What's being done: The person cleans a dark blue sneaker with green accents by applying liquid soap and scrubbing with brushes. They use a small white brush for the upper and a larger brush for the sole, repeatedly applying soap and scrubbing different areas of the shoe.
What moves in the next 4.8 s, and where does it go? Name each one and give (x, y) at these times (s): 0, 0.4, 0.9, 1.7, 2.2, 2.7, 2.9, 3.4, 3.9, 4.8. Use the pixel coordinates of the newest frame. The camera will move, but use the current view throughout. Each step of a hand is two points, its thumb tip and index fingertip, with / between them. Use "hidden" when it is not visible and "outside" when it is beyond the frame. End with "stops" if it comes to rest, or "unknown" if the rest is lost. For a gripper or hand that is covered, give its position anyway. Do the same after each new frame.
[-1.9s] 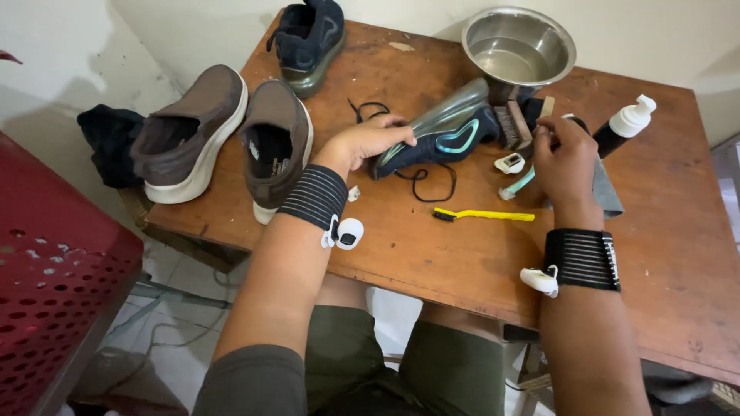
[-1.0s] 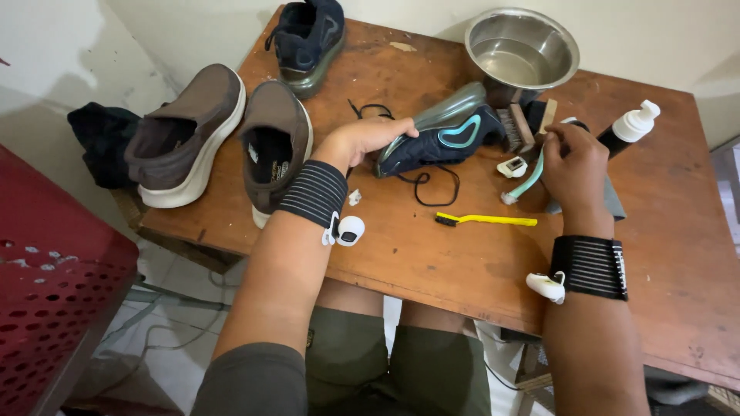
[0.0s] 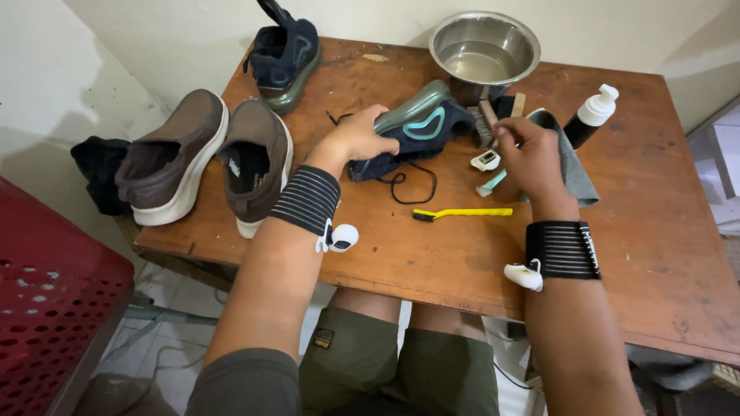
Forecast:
dark blue sneaker with green accents: (414, 133) (423, 143) (417, 143) (415, 152) (411, 137) (404, 108) (411, 112) (433, 126) (429, 132) (424, 130)
left hand: (403, 154)/(392, 118) (419, 147)/(407, 129) (399, 131)/(392, 131) (429, 135)/(431, 118) (413, 92)/(409, 84) (411, 48)/(401, 48) (412, 51)/(398, 53) (427, 83)/(426, 85) (436, 128)/(422, 106) (415, 138)/(427, 112)
right hand: (500, 131)/(492, 123) (453, 155)/(446, 168) (463, 155)/(449, 148) (461, 153)/(460, 141) (468, 139)/(467, 117) (459, 151)/(450, 152) (460, 154)/(445, 122) (483, 125)/(482, 115) (464, 152)/(472, 125) (559, 109)/(557, 111)

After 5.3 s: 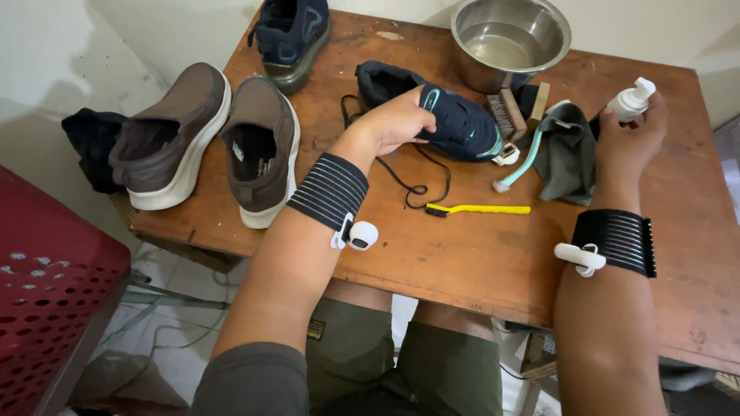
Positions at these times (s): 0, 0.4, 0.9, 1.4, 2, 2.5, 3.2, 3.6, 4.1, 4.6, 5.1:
black soap bottle with white pump: (622, 110) (617, 98) (470, 127) (467, 124) (469, 134) (479, 129) (639, 108) (642, 133) (660, 133) (650, 143) (650, 143)
left hand: (432, 125)/(446, 98) (433, 128)/(433, 85) (451, 72)/(450, 90) (454, 70)/(449, 93) (448, 69)/(448, 91) (442, 72)/(442, 92) (432, 81)/(436, 92) (433, 82)/(433, 92) (433, 80)/(435, 90) stops
right hand: (612, 108)/(641, 84) (629, 91)/(678, 63) (452, 134)/(460, 94) (451, 128)/(457, 92) (454, 138)/(453, 106) (462, 134)/(464, 99) (629, 92)/(674, 70) (638, 119)/(670, 109) (659, 118)/(722, 96) (484, 196)/(479, 199) (479, 206)/(474, 203)

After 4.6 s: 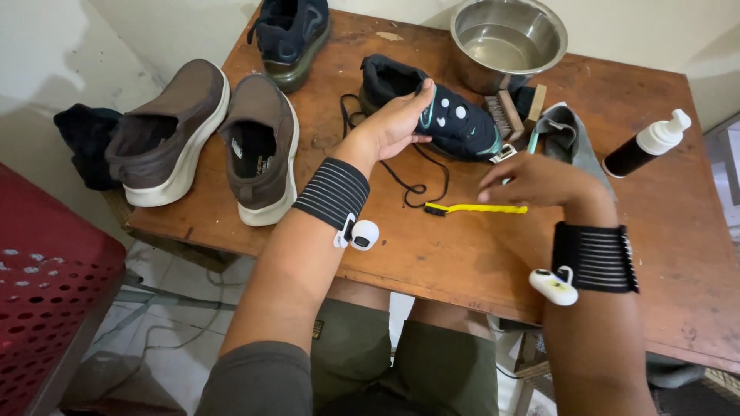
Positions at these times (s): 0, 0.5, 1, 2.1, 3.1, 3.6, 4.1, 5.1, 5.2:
yellow brush with black bristles: (475, 208) (478, 203) (490, 201) (476, 135) (472, 140) (473, 155) (514, 196) stops
left hand: (432, 80)/(432, 89) (434, 77)/(433, 91) (431, 77)/(433, 92) (432, 87)/(437, 97) (429, 88)/(436, 101) (428, 86)/(437, 99) (426, 86)/(442, 103) (429, 84)/(436, 100) (429, 86)/(436, 100)
right hand: (483, 196)/(477, 199) (477, 206)/(472, 203) (490, 202)/(484, 200) (486, 142)/(486, 133) (481, 145)/(477, 136) (485, 159)/(479, 151) (518, 158)/(531, 180) (500, 173)/(511, 155) (493, 175)/(498, 152)

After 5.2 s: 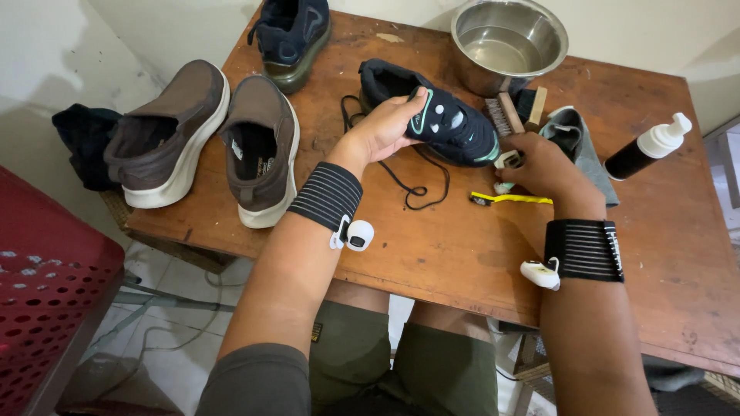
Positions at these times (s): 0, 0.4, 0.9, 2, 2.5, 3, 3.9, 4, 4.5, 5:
small white brush with dark handle: (506, 159) (513, 156) (565, 102) (509, 103) (468, 102) (457, 100) (464, 97) (459, 100) (446, 108) (449, 105)
mint green long-handled brush: (505, 186) (534, 136) (551, 123) stops
right hand: (494, 177)/(498, 154) (506, 173)/(506, 155) (560, 105)/(563, 95) (512, 119)/(515, 84) (487, 129)/(486, 102) (481, 127)/(473, 103) (487, 123)/(481, 101) (481, 126)/(475, 103) (472, 131)/(462, 107) (475, 125)/(465, 102)

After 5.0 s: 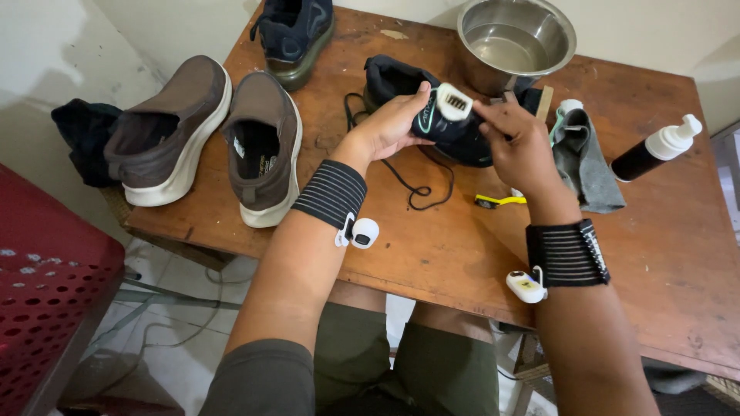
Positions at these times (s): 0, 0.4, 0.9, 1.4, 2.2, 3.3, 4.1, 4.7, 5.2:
small white brush with dark handle: (453, 103) (465, 93) (456, 97) (446, 110) (455, 93) (456, 106) (489, 116) (474, 121) (476, 121)
right hand: (480, 124)/(470, 100) (493, 116)/(485, 93) (485, 119)/(474, 99) (477, 125)/(464, 108) (486, 112)/(474, 93) (484, 126)/(473, 105) (517, 124)/(505, 112) (509, 123)/(490, 114) (508, 122)/(493, 112)

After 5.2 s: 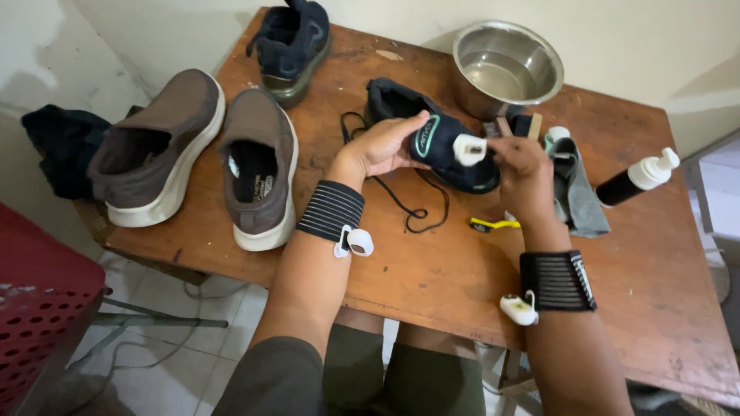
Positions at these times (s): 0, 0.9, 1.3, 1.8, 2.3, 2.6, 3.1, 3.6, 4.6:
small white brush with dark handle: (469, 149) (478, 142) (470, 150) (472, 148) (469, 151) (449, 170) (469, 158) (471, 141) (475, 143)
right hand: (500, 152)/(486, 141) (507, 150)/(494, 136) (501, 149)/(487, 137) (502, 151)/(490, 138) (502, 150)/(485, 140) (484, 161)/(463, 158) (496, 155)/(481, 144) (495, 147)/(489, 134) (500, 151)/(491, 135)

